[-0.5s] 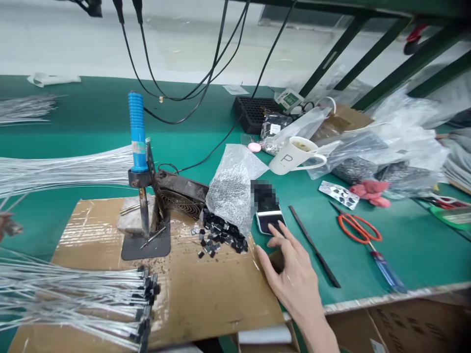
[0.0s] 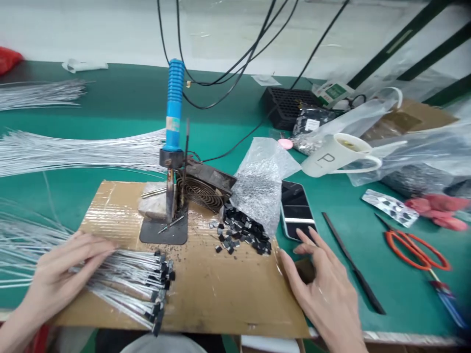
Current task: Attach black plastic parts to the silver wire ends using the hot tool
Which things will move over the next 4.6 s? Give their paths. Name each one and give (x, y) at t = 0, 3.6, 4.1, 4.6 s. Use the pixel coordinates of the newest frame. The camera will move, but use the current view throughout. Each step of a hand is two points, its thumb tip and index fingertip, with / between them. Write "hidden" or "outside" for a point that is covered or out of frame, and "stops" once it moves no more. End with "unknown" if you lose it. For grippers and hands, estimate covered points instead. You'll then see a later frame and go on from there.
right hand: (282, 252)/(295, 255) (285, 249)/(296, 253) (285, 251)/(296, 254) (252, 274)/(235, 285)

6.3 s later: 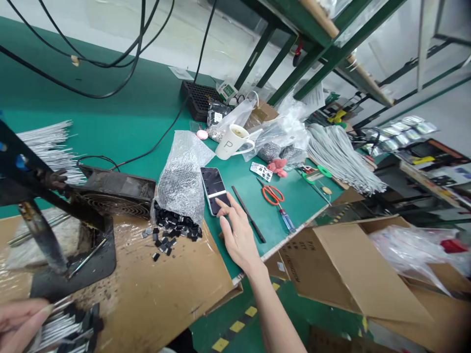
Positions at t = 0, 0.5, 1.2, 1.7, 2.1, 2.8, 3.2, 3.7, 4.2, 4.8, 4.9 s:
silver wires with metal end piece: hidden hidden outside outside outside outside outside outside (39, 349) stops
thin solder wire: hidden hidden (124, 340) (137, 303) (119, 332) (114, 329) (120, 319) (121, 326) (123, 315) (118, 336) (115, 337)
right hand: (221, 217)/(217, 221) (248, 239)/(237, 248) (79, 326)/outside (114, 288)/(102, 316) (78, 326)/(63, 330) (70, 330)/(74, 339) (70, 334)/(78, 345) (78, 326)/(78, 347) (69, 325)/(68, 343) (85, 318)/(73, 323) (84, 319)/(72, 321)

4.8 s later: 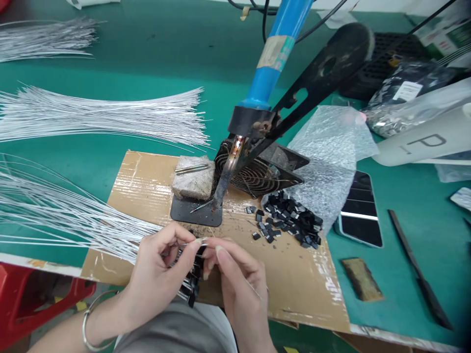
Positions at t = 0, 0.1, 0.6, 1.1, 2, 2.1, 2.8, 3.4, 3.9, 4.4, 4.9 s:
thin solder wire: (247, 281) (246, 281) (243, 274) (243, 275) (247, 273) (249, 274) (246, 275) (247, 278) (244, 281) (301, 278) (293, 290)
left hand: (196, 238)/(193, 255) (197, 239)/(194, 256) (197, 240)/(194, 255) (193, 243)/(195, 254) (193, 248)/(198, 259) (193, 249)/(199, 261) (193, 248)/(198, 259) (193, 247)/(197, 258) (195, 244)/(198, 255) (190, 236)/(192, 239) (192, 235)/(194, 239)
right hand: (217, 248)/(205, 244) (218, 249)/(206, 243) (211, 249)/(204, 245) (207, 248)/(204, 250) (210, 251)/(208, 261) (210, 253)/(208, 263) (212, 251)/(206, 259) (213, 248)/(207, 255) (214, 248)/(206, 253) (305, 256)/(264, 243) (259, 234)/(261, 233)

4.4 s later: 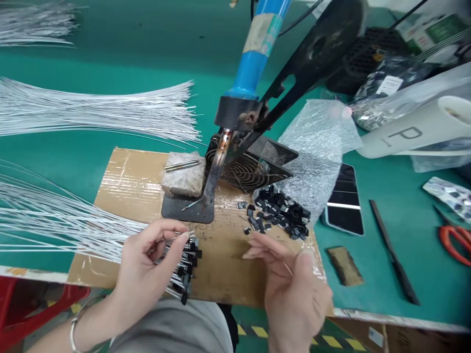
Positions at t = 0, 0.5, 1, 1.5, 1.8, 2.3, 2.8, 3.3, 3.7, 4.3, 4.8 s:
silver wires with metal end piece: (174, 238) (173, 238) (174, 238) (175, 234) (176, 234) (178, 236) (177, 236) (176, 229) (176, 223) (176, 218) (177, 213)
small black plastic part: (247, 230) (248, 230) (249, 229) (220, 233) (212, 233) (204, 235) (203, 236) (203, 229) (202, 222) (204, 215) (204, 211)
thin solder wire: (288, 270) (281, 281) (285, 269) (266, 270) (258, 268) (252, 272) (250, 271) (252, 275) (236, 283) (238, 260) (239, 253)
left hand: (180, 234)/(183, 237) (182, 233)/(185, 237) (182, 235)/(185, 240) (186, 230)/(189, 238) (187, 231)/(191, 239) (192, 232)/(195, 244) (192, 232)/(194, 243) (191, 226)/(192, 237) (191, 220)/(193, 230) (190, 215)/(193, 224) (192, 210)/(196, 218)
right hand: (292, 248)/(254, 237) (249, 228)/(252, 227) (249, 232)/(252, 231) (223, 228)/(220, 227) (215, 229)/(211, 229) (208, 230)/(202, 232) (206, 231)/(200, 234) (237, 235)/(228, 225) (210, 241)/(213, 263) (218, 225)/(218, 240) (217, 220)/(218, 237)

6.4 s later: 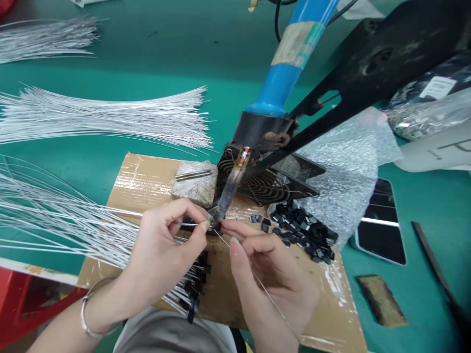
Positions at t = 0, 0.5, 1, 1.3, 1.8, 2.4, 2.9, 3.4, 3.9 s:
thin solder wire: (260, 281) (258, 282) (254, 281) (254, 282) (254, 284) (253, 286) stops
right hand: (232, 239)/(234, 260) (231, 239)/(234, 259) (230, 238)/(231, 257) (230, 239)/(231, 257) (229, 239)/(231, 256) (227, 241)/(229, 257) (227, 240)/(228, 255) stops

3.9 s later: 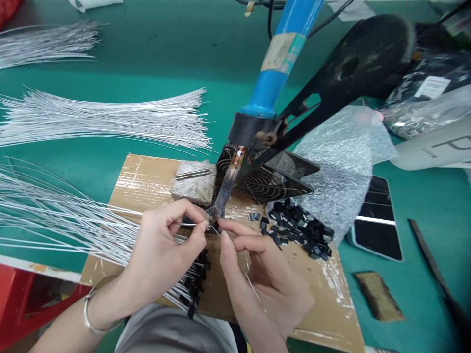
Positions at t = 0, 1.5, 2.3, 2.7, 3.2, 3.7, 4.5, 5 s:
silver wires with metal end piece: (188, 225) (188, 226) (188, 225) (188, 226) (188, 225) (188, 227) (188, 227) (179, 233)
small black plastic part: (216, 226) (215, 226) (214, 227) (215, 226) (214, 226) (214, 227) (214, 227) (205, 234)
thin solder wire: (248, 278) (245, 279) (243, 278) (243, 280) (243, 280) (244, 280) (244, 280) (291, 254)
left hand: (200, 223)/(205, 231) (200, 224)/(205, 234) (201, 223)/(205, 233) (200, 224)/(205, 234) (200, 223)/(205, 233) (201, 225)/(206, 234) (201, 224)/(206, 234) (193, 232)/(194, 241)
right hand: (224, 237)/(224, 250) (223, 235)/(223, 248) (221, 235)/(221, 246) (220, 234)/(221, 246) (221, 234)/(221, 245) (220, 233)/(221, 244) (220, 234)/(219, 245) (337, 253)/(270, 235)

